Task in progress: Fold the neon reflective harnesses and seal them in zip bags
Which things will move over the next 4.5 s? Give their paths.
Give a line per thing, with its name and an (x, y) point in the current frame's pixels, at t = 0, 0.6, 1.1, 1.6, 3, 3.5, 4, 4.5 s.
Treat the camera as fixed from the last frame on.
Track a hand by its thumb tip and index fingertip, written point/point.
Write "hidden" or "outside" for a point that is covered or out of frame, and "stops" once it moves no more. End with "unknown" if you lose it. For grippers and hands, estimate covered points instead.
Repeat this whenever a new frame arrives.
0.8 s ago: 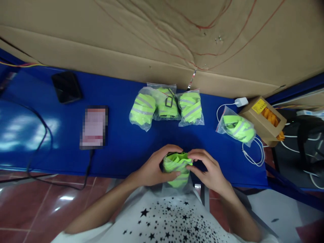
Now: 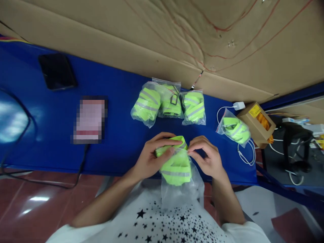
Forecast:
neon reflective harness: (175, 162) (159, 190) (168, 157) (168, 157) (159, 165) (158, 166) (151, 164) (152, 163)
clear zip bag: (181, 179) (160, 188) (170, 155) (168, 155) (161, 160) (160, 163) (153, 160) (153, 159)
left hand: (175, 149)/(182, 143) (168, 166)/(172, 176) (159, 171)/(165, 146) (165, 149)/(171, 136) (153, 138)/(160, 137) (153, 137)/(160, 135) (151, 134)/(157, 134) (151, 137)/(158, 134)
right hand: (188, 153)/(188, 152) (174, 151)/(178, 151) (188, 145)/(184, 142) (177, 144)/(178, 137) (174, 138)/(172, 144) (176, 138)/(172, 144) (172, 144)/(168, 148) (171, 149)/(170, 144)

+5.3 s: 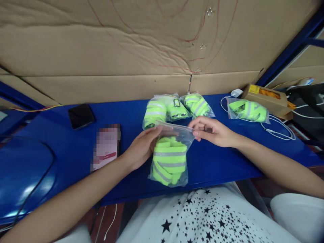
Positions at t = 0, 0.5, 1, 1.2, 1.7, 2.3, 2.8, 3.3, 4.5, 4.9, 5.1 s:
neon reflective harness: (170, 161) (166, 158) (169, 163) (169, 164) (170, 169) (171, 171) (171, 172) (170, 173) (169, 173) (174, 169) (176, 168)
clear zip bag: (171, 155) (167, 154) (170, 158) (170, 158) (171, 163) (171, 167) (171, 168) (170, 170) (169, 169) (174, 165) (176, 163)
left hand: (168, 128)/(175, 130) (160, 122)/(167, 124) (162, 125)/(171, 127) (162, 127)/(171, 127) (170, 131)/(177, 132) (172, 133)/(175, 137) (169, 133)/(173, 137) (174, 137)/(174, 139) (174, 139)/(173, 140) (170, 132)/(175, 134) (168, 129)/(173, 130)
right hand: (194, 135)/(194, 131) (187, 135)/(193, 136) (188, 139)/(194, 138) (187, 139)/(192, 141) (185, 142)/(191, 144) (182, 144)/(183, 142) (182, 145)/(184, 144) (182, 146)/(185, 146) (179, 144)/(179, 143) (186, 143)/(192, 145) (188, 140)/(195, 143)

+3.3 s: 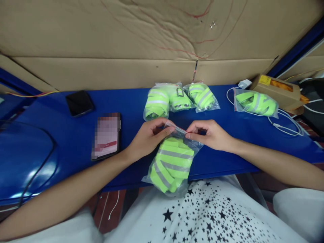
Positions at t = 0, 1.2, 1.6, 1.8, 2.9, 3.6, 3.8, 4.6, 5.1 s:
neon reflective harness: (171, 164) (170, 163) (175, 160) (177, 159) (213, 107) (235, 95) stops
clear zip bag: (171, 161) (170, 160) (175, 156) (177, 155) (214, 101) (236, 95) stops
neon reflective harness: (156, 104) (156, 104) (156, 104) (156, 104) (153, 99) (163, 116) (164, 113) (166, 119) (166, 119)
clear zip bag: (156, 104) (156, 104) (156, 104) (156, 104) (154, 96) (166, 116) (166, 113) (169, 123) (169, 123)
left hand: (177, 128)/(176, 130) (176, 129)/(175, 131) (172, 122)/(177, 125) (170, 119)/(175, 120) (149, 102)/(148, 93) (149, 104)/(150, 106) (153, 103)/(152, 104) (182, 147)/(173, 143) (176, 139)/(175, 142)
right hand: (185, 137)/(187, 137) (181, 135)/(181, 134) (189, 134)/(194, 136) (191, 131)/(197, 134) (236, 81)/(234, 87) (188, 118)/(185, 119) (186, 119)/(186, 121) (181, 147)/(178, 144) (178, 142)/(181, 142)

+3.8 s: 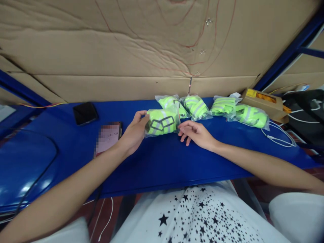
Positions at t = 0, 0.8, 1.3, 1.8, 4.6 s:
neon reflective harness: (162, 122) (163, 127) (163, 127) (162, 126) (137, 112)
clear zip bag: (164, 122) (166, 131) (166, 131) (158, 124) (111, 112)
left hand: (152, 114)/(151, 114) (177, 153)/(170, 149) (172, 145)/(171, 148) (140, 109)/(143, 116) (173, 142)/(175, 146)
right hand: (181, 127)/(181, 129) (176, 152)/(174, 150) (174, 148)/(177, 149) (177, 142)/(177, 143) (162, 84)/(171, 91)

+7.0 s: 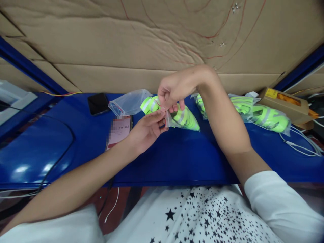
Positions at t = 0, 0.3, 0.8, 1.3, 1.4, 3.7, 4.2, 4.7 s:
neon reflective harness: (185, 118) (184, 118) (183, 118) (175, 110) (176, 109) (186, 99) stops
clear zip bag: (181, 117) (180, 117) (179, 117) (170, 106) (171, 104) hidden (145, 79) (145, 79)
zip bag with neon harness: (199, 104) (199, 104) (199, 104) (199, 104) (199, 104) (199, 104) (199, 104) (215, 93)
left hand: (167, 113)/(167, 114) (165, 109)/(166, 110) (165, 109)/(164, 112) (157, 105)/(151, 110) (153, 105)/(151, 107) (174, 122)/(173, 120) (175, 127)/(175, 126) (178, 128)/(177, 130)
right hand: (163, 114)/(166, 112) (165, 108)/(169, 110) (161, 109)/(168, 111) (163, 95)/(168, 93) (165, 90)/(174, 89) unknown

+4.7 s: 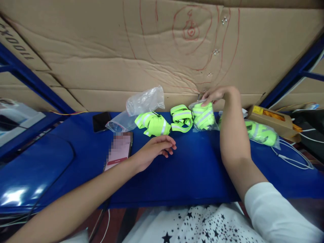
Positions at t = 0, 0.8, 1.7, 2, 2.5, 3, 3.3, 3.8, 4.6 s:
zip bag with neon harness: (204, 115) (185, 141) (188, 149) (192, 149) (192, 152) (193, 151) (192, 153) (189, 156) hidden
left hand: (175, 144)/(175, 146) (168, 139)/(178, 147) (173, 142)/(170, 146) (175, 143)/(177, 147) (176, 146)/(175, 150) (177, 147)/(173, 151) (174, 149)/(171, 151) (178, 151)/(177, 140) (171, 140)/(168, 124)
right hand: (200, 105)/(202, 104) (174, 130)/(174, 134) (168, 145)/(177, 150) (169, 145)/(179, 150) (173, 144)/(181, 150) (173, 144)/(178, 147) (176, 147)/(178, 146) (180, 148)/(181, 150) (194, 81)/(193, 73)

